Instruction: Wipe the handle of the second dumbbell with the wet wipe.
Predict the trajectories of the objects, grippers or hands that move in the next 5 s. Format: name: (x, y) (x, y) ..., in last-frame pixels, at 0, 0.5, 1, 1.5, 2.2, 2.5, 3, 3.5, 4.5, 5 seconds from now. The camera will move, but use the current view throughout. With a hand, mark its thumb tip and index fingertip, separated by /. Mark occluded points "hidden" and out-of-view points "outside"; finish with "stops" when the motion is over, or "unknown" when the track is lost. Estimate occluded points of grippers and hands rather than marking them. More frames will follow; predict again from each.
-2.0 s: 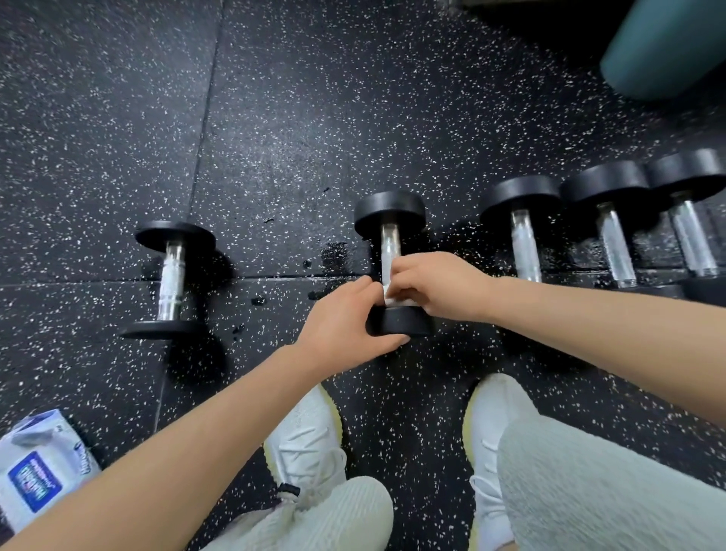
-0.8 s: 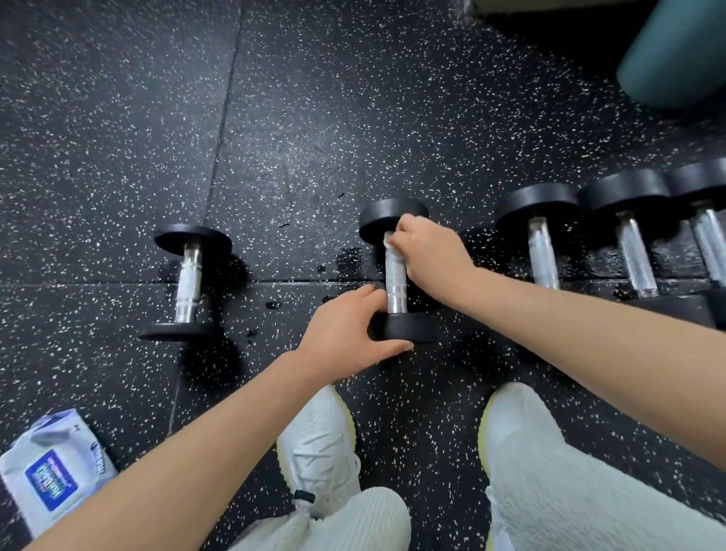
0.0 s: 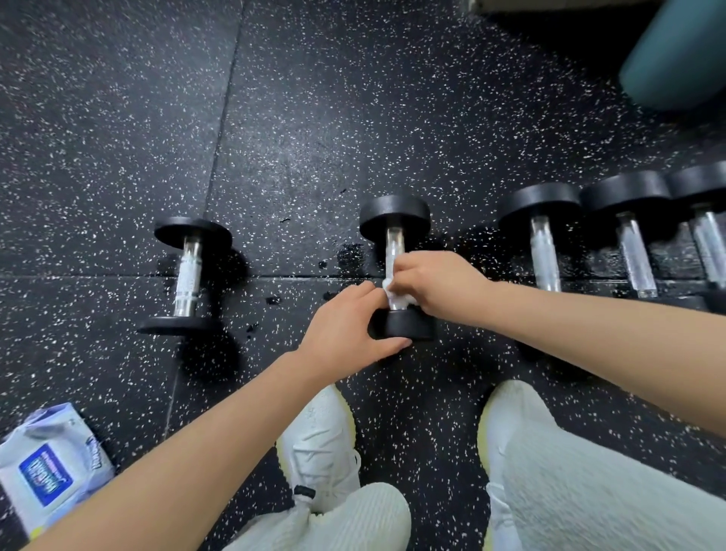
black dumbbell with chrome handle: (396, 269) (398, 270) (390, 269) (388, 269) (385, 269) (383, 269) (381, 269) (382, 270) (380, 269) (374, 268)
white wet wipe: (395, 291) (396, 289) (388, 273) (382, 252) (376, 258) (377, 236) (375, 237) (378, 243) (376, 258) (377, 248)
left hand: (408, 339)/(392, 312) (411, 341)/(392, 310) (412, 339)/(379, 318) (408, 335)/(377, 317) (400, 341)/(383, 310) (399, 340)/(378, 313) (396, 340)/(375, 314) (397, 339)/(371, 316) (392, 341)/(367, 316) (383, 340)/(353, 317)
right hand: (414, 296)/(400, 298) (402, 291)/(395, 292) (402, 274)/(389, 275) (404, 259)/(388, 259) (397, 273)/(389, 270) (400, 251)/(393, 250) (397, 249)/(390, 248) (394, 252)/(388, 253) (384, 265)/(378, 262) (386, 260)/(384, 258)

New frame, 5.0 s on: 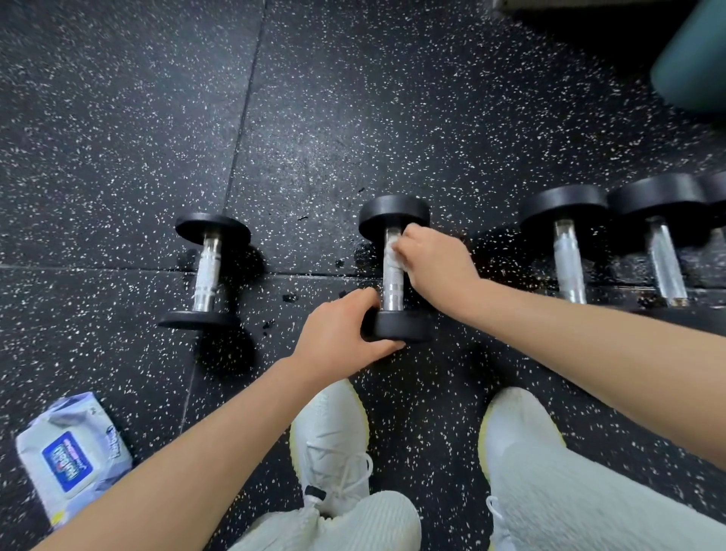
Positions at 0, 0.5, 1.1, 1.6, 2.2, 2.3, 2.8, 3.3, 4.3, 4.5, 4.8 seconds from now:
black dumbbell with chrome handle: (394, 269) (388, 269) (386, 269) (387, 269) (387, 270) (384, 270) (378, 269) (373, 270) (369, 269) stops
white wet wipe: (396, 249) (386, 247) (388, 295) (392, 305) (383, 273) (381, 262) (374, 253) (367, 264) (365, 257) (363, 266) (359, 253)
left hand: (401, 342)/(371, 318) (398, 344)/(374, 318) (402, 343)/(379, 314) (408, 343)/(381, 311) (407, 339)/(371, 317) (408, 339)/(371, 318) (403, 337)/(362, 319) (399, 335)/(363, 318) (398, 339)/(354, 320) stops
right hand: (405, 261)/(403, 258) (403, 262)/(395, 258) (403, 296)/(397, 295) (396, 308)/(393, 310) (389, 277)/(381, 272) (389, 269)/(382, 263) (393, 265)/(384, 262) (391, 275)/(377, 272) (397, 271)/(381, 267) (399, 275)/(383, 273) (391, 267)/(378, 266)

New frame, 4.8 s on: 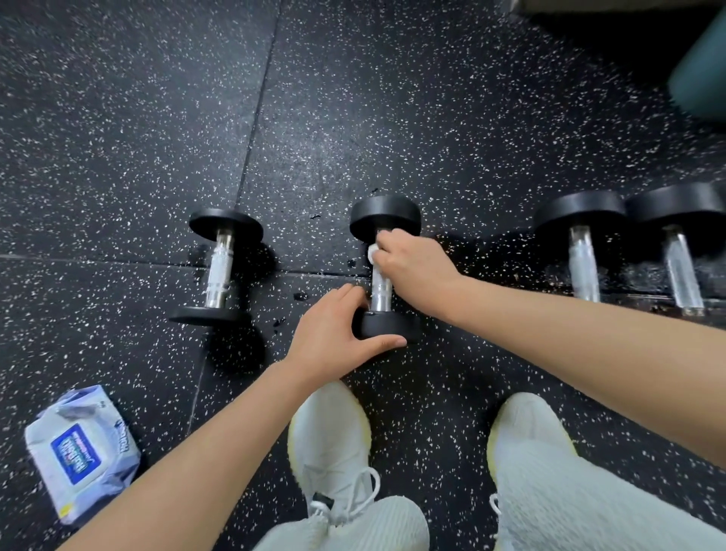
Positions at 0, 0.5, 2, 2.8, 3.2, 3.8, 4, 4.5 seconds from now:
black dumbbell with chrome handle: (382, 270) (374, 271) (369, 270) (368, 268) (363, 269) (352, 270) stops
white wet wipe: (374, 253) (371, 252) (359, 269) (364, 280) (356, 289) (349, 262) (343, 291) (345, 276)
left hand: (406, 339)/(364, 318) (398, 339)/(363, 318) (381, 323)/(350, 316) (377, 322)/(359, 314) (369, 321)/(357, 310) (370, 339)/(343, 315) (367, 342)/(343, 313) (369, 333)/(334, 320)
right hand: (405, 268)/(392, 267) (398, 265)/(385, 261) (382, 283)/(372, 276) (378, 280)/(366, 278) (370, 291)/(364, 291) (364, 266)/(354, 262) (362, 294)/(350, 292) (372, 289)/(356, 283)

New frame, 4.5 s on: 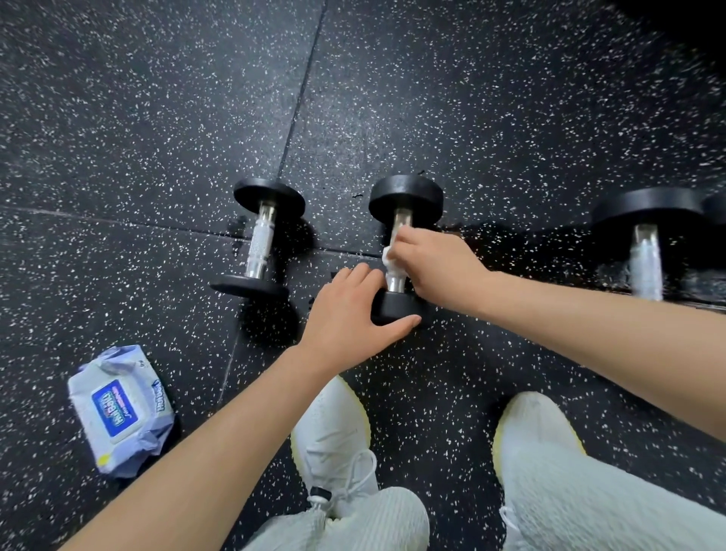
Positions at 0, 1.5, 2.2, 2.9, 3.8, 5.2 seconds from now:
black dumbbell with chrome handle: (398, 251) (378, 248) (369, 248) (364, 249) (356, 247) (338, 246)
white wet wipe: (390, 258) (371, 270) (360, 261) (358, 242) (355, 236) (334, 245)
left hand: (416, 317)/(378, 301) (386, 324)/(356, 295) (391, 313)/(348, 293) (385, 305)/(343, 295) (371, 296)/(340, 291) (346, 292)/(319, 291)
right hand: (417, 274)/(401, 265) (379, 270)/(374, 273) (367, 264)/(365, 268) (381, 244)/(368, 244) (382, 239)/(369, 239) (358, 248)/(346, 247)

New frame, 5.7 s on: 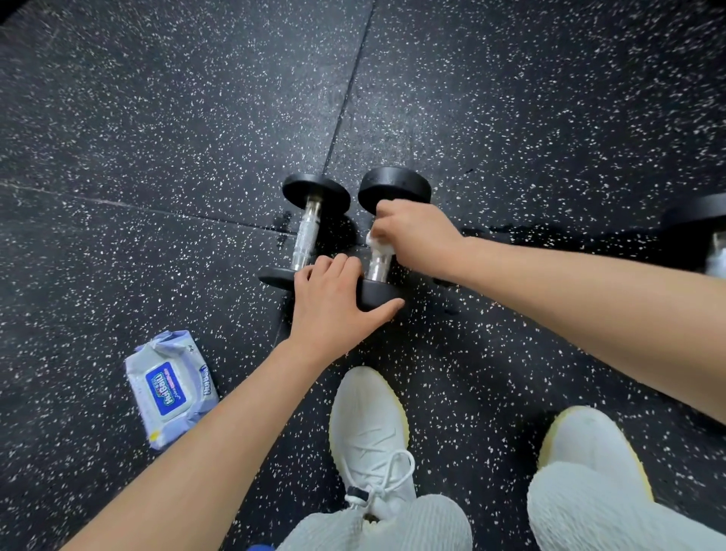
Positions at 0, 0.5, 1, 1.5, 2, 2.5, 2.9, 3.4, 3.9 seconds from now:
white wet wipe: (375, 241) (377, 229) (369, 236) (377, 222) (368, 246) (360, 272) (360, 267) (364, 266) (365, 236)
left hand: (399, 299)/(357, 287) (398, 299)/(356, 284) (393, 317)/(351, 282) (392, 314)/(349, 287) (393, 314)/(345, 292) (385, 314)/(344, 292) (371, 316)/(345, 289) stops
right hand: (385, 240)/(380, 240) (389, 232)/(385, 229) (382, 243)/(376, 239) (398, 232)/(391, 231) (386, 255)/(381, 256) (374, 279)/(372, 284) (376, 270)/(373, 273) (377, 268)/(373, 268) (383, 242)/(374, 240)

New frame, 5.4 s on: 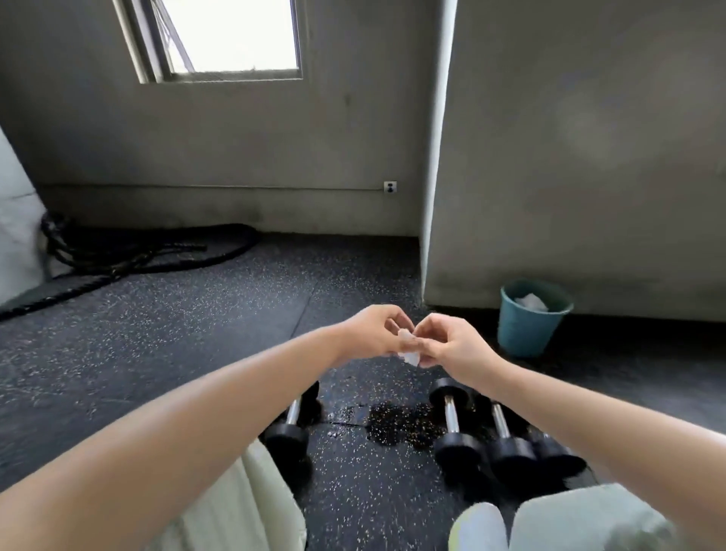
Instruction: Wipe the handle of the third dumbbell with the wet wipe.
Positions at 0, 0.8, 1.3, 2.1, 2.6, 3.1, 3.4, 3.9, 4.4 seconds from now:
white wet wipe: (408, 347) (466, 309) (462, 360) (457, 397) (446, 408) (445, 407) (446, 402) (447, 412) (445, 419)
left hand: (423, 348)/(413, 336) (466, 314)/(466, 312) (462, 365)/(457, 359) (457, 449)/(447, 433) (459, 447)/(453, 432) (453, 445)/(446, 431) stops
right hand: (411, 344)/(419, 346) (467, 308)/(470, 308) (462, 360)/(462, 357) (458, 398)/(454, 396) (450, 411)/(447, 415) (448, 411)/(449, 414) (450, 405)/(446, 410) (455, 416)/(452, 419) (452, 423)/(449, 427)

